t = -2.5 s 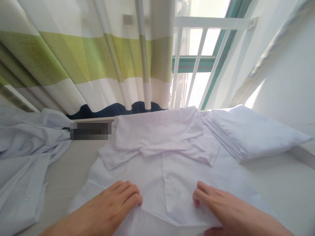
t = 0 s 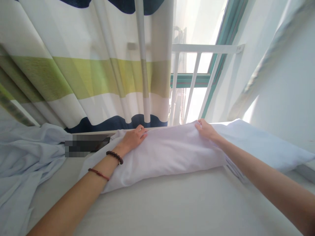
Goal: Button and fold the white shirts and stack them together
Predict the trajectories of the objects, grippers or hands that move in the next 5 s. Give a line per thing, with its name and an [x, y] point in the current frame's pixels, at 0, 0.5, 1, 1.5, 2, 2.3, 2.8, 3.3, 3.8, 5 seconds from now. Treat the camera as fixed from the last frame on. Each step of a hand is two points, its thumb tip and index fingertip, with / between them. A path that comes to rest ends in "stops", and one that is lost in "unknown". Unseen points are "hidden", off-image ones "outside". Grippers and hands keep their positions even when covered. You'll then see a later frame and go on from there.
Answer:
white button-up shirt: [162, 152] [158, 153] [164, 197] [161, 192] [159, 189] [160, 188] [157, 191] [154, 189] [161, 189] [157, 179]
left hand: [147, 133]/[147, 131] [138, 183]/[147, 171] [143, 204]/[146, 188] [127, 177]/[132, 171] [111, 174]/[120, 171] [120, 159]/[124, 155] [100, 169]/[101, 165] [101, 156]/[106, 151] [105, 165]/[104, 160] [133, 166]/[135, 155]
right hand: [196, 123]/[195, 122] [191, 175]/[180, 168] [195, 191]/[192, 189] [191, 155]/[192, 152] [204, 148]/[204, 145] [203, 144]/[202, 142] [148, 160]/[146, 152] [133, 152]/[135, 151] [151, 155]/[153, 152] [165, 170]/[164, 156]

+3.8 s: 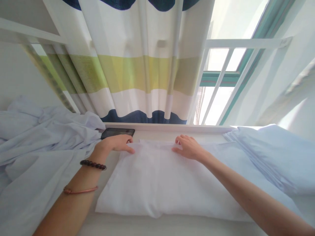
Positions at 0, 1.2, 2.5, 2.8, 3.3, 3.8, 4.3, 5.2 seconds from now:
white button-up shirt: [185, 180] [180, 170] [182, 172] [186, 172] [181, 178] [178, 189] [180, 186] [177, 178]
left hand: [134, 151]/[132, 146] [157, 155]/[157, 146] [134, 200]/[145, 192] [176, 158]/[175, 147] [147, 160]/[145, 147] [125, 147]/[125, 148] [132, 144]/[140, 141] [139, 154]/[140, 143]
right hand: [174, 147]/[175, 145] [189, 163]/[186, 150] unknown

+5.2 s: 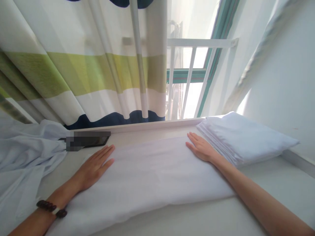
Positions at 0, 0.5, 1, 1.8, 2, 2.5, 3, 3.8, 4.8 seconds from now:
white button-up shirt: [153, 176] [156, 173] [156, 173] [155, 164] [154, 163] [156, 166] [160, 165] [157, 167] [157, 167]
left hand: [113, 160]/[115, 148] [144, 154]/[145, 143] [138, 174]/[142, 164] [154, 180]/[159, 175] [147, 186]/[155, 180] [104, 198]/[129, 183] [94, 207]/[112, 196] [113, 179]/[122, 164] [145, 152]/[143, 142]
right hand: [188, 143]/[189, 134] [170, 140]/[171, 133] [178, 147]/[179, 135] [171, 179]/[169, 174] [178, 179]/[164, 174] [189, 182]/[170, 176] [166, 195]/[156, 193] [140, 170]/[140, 167] [160, 143]/[163, 135]

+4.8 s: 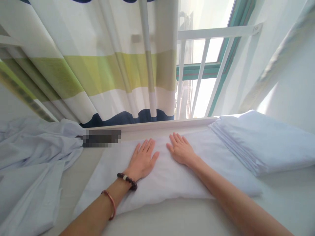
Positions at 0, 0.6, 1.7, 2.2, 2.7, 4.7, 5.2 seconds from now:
white button-up shirt: [166, 169] [166, 169] [165, 164] [165, 169] [166, 169] [176, 165] [158, 164]
left hand: [154, 151]/[152, 141] [143, 149]/[137, 140] [152, 186]/[159, 187] [160, 185]/[160, 187] [143, 154]/[140, 144] [147, 168]/[150, 157] [126, 165]/[135, 159]
right hand: [169, 143]/[172, 134] [198, 135]/[201, 129] [181, 189]/[183, 189] [175, 173]/[179, 182] [191, 149]/[192, 140] [215, 123]/[213, 124] [133, 190]/[122, 177]

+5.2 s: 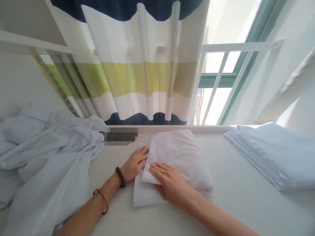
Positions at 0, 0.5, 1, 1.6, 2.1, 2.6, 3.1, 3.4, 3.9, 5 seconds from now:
white button-up shirt: [175, 164] [183, 164] [193, 154] [184, 161] [189, 162] [191, 168] [190, 181] [187, 183] [188, 172] [196, 180]
left hand: [147, 161]/[154, 156] [162, 142]/[161, 147] [178, 125]/[170, 117] [163, 137]/[160, 131] [178, 139]/[177, 129] [201, 144]/[199, 135] [194, 152]/[190, 142] [198, 147]/[196, 139] [195, 143]/[192, 137] [182, 152]/[179, 148]
right hand: [156, 183]/[146, 171] [195, 183]/[183, 170] [219, 176]/[204, 163] [234, 178]/[223, 164] [240, 183]/[229, 164] [246, 177]/[230, 158] [252, 186]/[224, 164] [215, 179]/[207, 161] [212, 172]/[205, 153] [203, 155]/[198, 155]

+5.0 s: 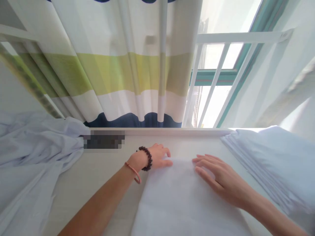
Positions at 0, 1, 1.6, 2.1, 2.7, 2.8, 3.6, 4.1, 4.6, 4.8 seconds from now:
white button-up shirt: [187, 200] [194, 200] [191, 198] [188, 198] [178, 191] [176, 190] [176, 191] [178, 193] [180, 196] [178, 196]
left hand: [172, 164]/[169, 157] [170, 161]/[176, 153] [174, 167]/[179, 155] [177, 165]/[180, 156] [161, 151]/[157, 148] [161, 150]/[157, 147] [160, 151]/[163, 145] [161, 154]/[166, 147] stops
right hand: [195, 171]/[190, 168] [204, 184]/[199, 180] [204, 183]/[193, 176] [207, 186]/[195, 179] [214, 163]/[203, 152] [210, 164]/[201, 153] [203, 170]/[197, 153] [205, 167]/[197, 150] [208, 162]/[200, 162] [207, 167]/[197, 157]

